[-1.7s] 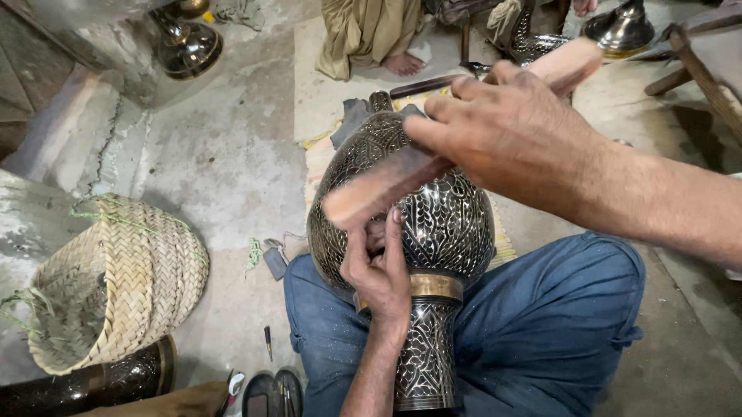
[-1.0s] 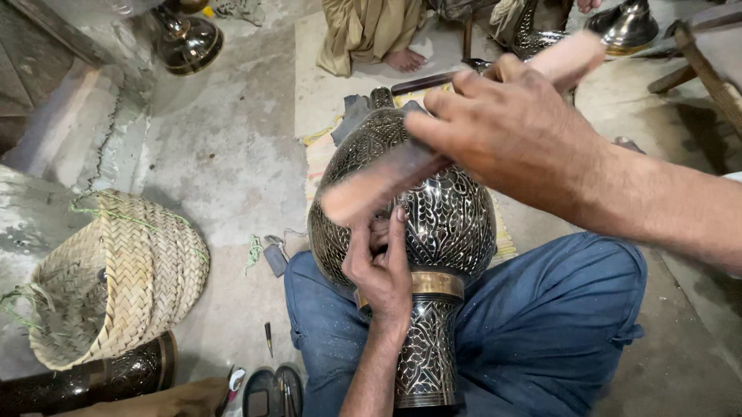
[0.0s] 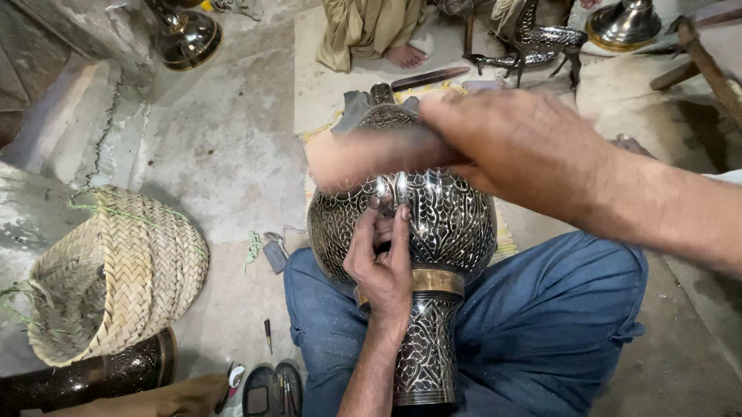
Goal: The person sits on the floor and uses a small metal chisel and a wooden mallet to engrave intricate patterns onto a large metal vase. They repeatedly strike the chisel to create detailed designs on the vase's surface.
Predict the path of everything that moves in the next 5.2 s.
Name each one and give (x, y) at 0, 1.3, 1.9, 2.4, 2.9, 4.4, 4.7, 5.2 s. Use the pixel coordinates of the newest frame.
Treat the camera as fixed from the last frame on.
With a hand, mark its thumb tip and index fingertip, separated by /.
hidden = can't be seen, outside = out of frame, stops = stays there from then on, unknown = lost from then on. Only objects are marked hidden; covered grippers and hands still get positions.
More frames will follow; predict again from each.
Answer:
wooden mallet stick: (427, 147) (476, 189) (504, 169) (530, 152) (501, 174) (492, 163) (471, 150) (442, 61)
small metal chisel: (385, 208) (414, 171) (436, 180) (438, 182) (437, 184) (414, 172) (397, 174) (394, 173)
left hand: (401, 215)/(388, 207) (424, 188)/(415, 164) (436, 204)/(439, 181) (436, 206)/(438, 180) (436, 203)/(442, 177) (423, 187)/(421, 164) (411, 185)/(398, 176) (408, 185)/(395, 176)
right hand: (444, 164)/(437, 127) (452, 229)/(486, 190) (502, 187)/(513, 163) (506, 181)/(523, 150) (506, 192)/(518, 173) (495, 187)/(510, 164) (478, 151)/(474, 141) (428, 109)/(430, 70)

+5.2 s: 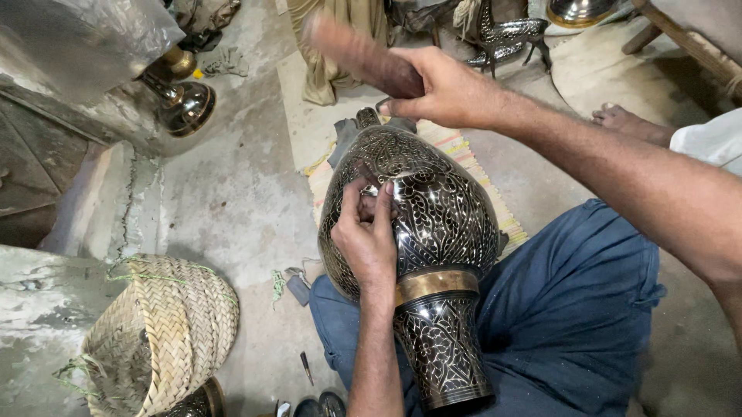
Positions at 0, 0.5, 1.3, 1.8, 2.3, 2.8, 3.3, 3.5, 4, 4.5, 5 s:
wooden mallet stick: (386, 71) (387, 91) (392, 102) (406, 112) (394, 81) (401, 100) (406, 92) (416, 94) (414, 87) (421, 81) (423, 121)
right hand: (385, 117)/(379, 81) (395, 127)/(385, 89) (404, 135)/(397, 99) (413, 125)/(407, 99) (401, 124)/(397, 91) (414, 125)/(411, 98) (413, 136)/(409, 109) (421, 126)/(421, 96) (419, 131)/(413, 100) (430, 125)/(426, 87) (437, 143)/(429, 116)

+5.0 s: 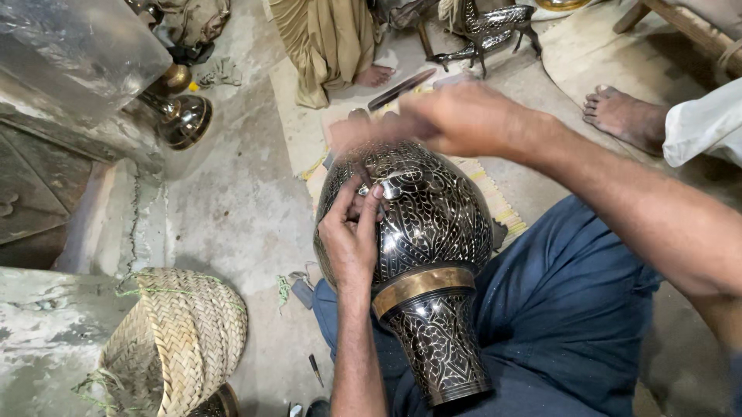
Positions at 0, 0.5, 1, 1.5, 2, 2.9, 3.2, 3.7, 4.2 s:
wooden mallet stick: (406, 124) (437, 149) (477, 153) (465, 167) (465, 172) (463, 170) (477, 142) (463, 167) (465, 164)
small metal chisel: (364, 177) (371, 188) (401, 183) (400, 188) (401, 192) (401, 192) (401, 186) (399, 188) (390, 175)
left hand: (378, 192)/(363, 177) (379, 197)/(370, 176) (401, 203)/(407, 180) (401, 203)/(408, 182) (402, 202)/(411, 180) (402, 204)/(412, 178) (401, 202)/(411, 177) (401, 200)/(412, 174) (393, 190)/(396, 169)
right hand: (421, 145)/(411, 118) (450, 158)/(446, 142) (483, 176)/(488, 155) (475, 185)/(473, 151) (476, 187)/(479, 163) (480, 185)/(483, 159) (465, 179)/(474, 146) (473, 186)/(481, 157) (475, 174)/(471, 154)

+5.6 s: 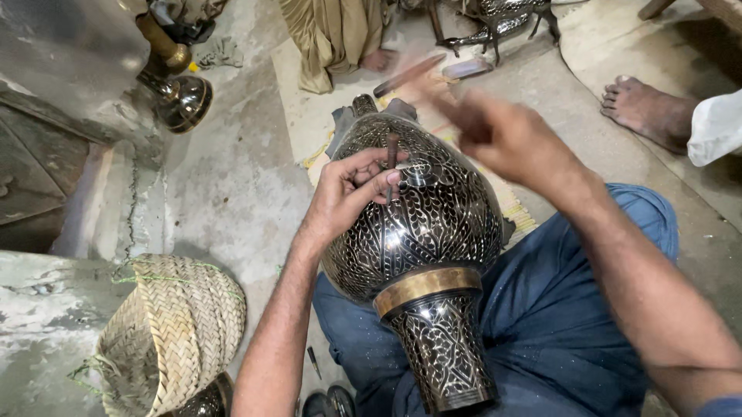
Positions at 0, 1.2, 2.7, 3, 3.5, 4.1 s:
wooden mallet stick: (461, 111) (456, 111) (458, 81) (532, 51) (460, 80) (494, 42)
right hand: (457, 144)/(457, 117) (459, 151)/(469, 133) (454, 117)/(458, 105) (489, 50)/(500, 51) (461, 111)/(460, 74) (476, 77)/(493, 57)

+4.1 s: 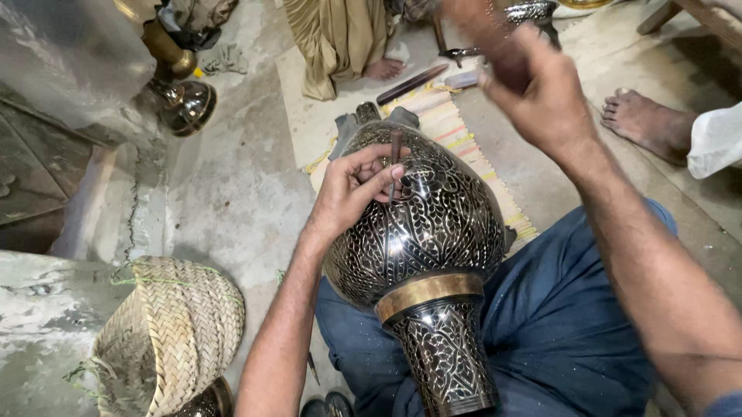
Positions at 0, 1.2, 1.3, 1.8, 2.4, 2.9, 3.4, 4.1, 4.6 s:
wooden mallet stick: (499, 49) (518, 64) (466, 100) (490, 87) (453, 131) (458, 104) (462, 164) (484, 157) (500, 131)
small metal chisel: (394, 160) (395, 158) (394, 161) (394, 161) (396, 161) (395, 159) (397, 169) (419, 182) (421, 178)
left hand: (397, 169)/(403, 151) (399, 170)/(406, 151) (400, 168)/(407, 150) (398, 168)/(407, 149) (398, 169)/(407, 146) (398, 169)/(406, 144) (406, 187)/(404, 158) (421, 197)/(422, 170) (424, 199)/(424, 171)
right hand: (481, 83)/(498, 64) (480, 91)/(491, 81) (468, 146)/(462, 96) (462, 121)/(473, 105) (468, 151)/(467, 121) (453, 143)/(459, 110) (484, 185)/(489, 157) (491, 173)/(497, 149) (495, 168)/(499, 144)

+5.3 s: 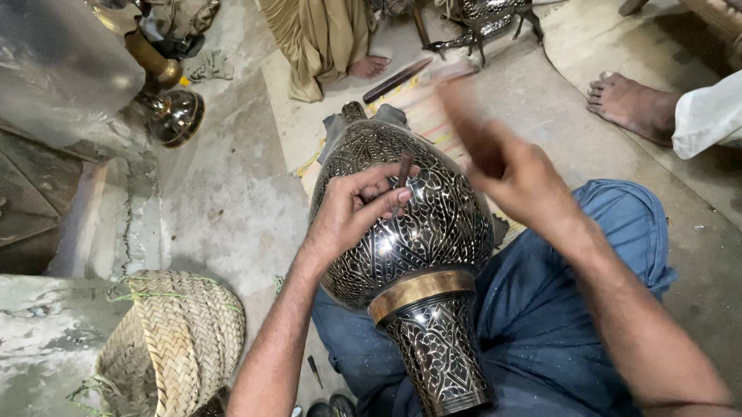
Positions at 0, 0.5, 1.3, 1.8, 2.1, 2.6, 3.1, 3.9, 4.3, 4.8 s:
wooden mallet stick: (479, 139) (463, 158) (486, 123) (489, 117) (476, 133) (458, 155) (459, 155) (466, 147) (483, 121) (529, 100)
small metal chisel: (401, 181) (403, 183) (405, 172) (404, 172) (402, 173) (402, 178) (402, 178) (403, 173) (403, 168) (404, 166)
left hand: (407, 197)/(407, 167) (408, 196)/(413, 167) (407, 192)/(413, 165) (406, 192)/(412, 162) (406, 190)/(413, 161) (406, 190)/(414, 161) (407, 187)/(415, 158) stops
right hand: (469, 173)/(474, 143) (474, 180)/(481, 149) (473, 152)/(489, 131) (468, 158)/(477, 120) (470, 169)/(476, 144) (469, 177)/(474, 145) (473, 181)/(477, 152) (478, 169)/(487, 142) (486, 140)/(496, 118) (492, 121)/(491, 129)

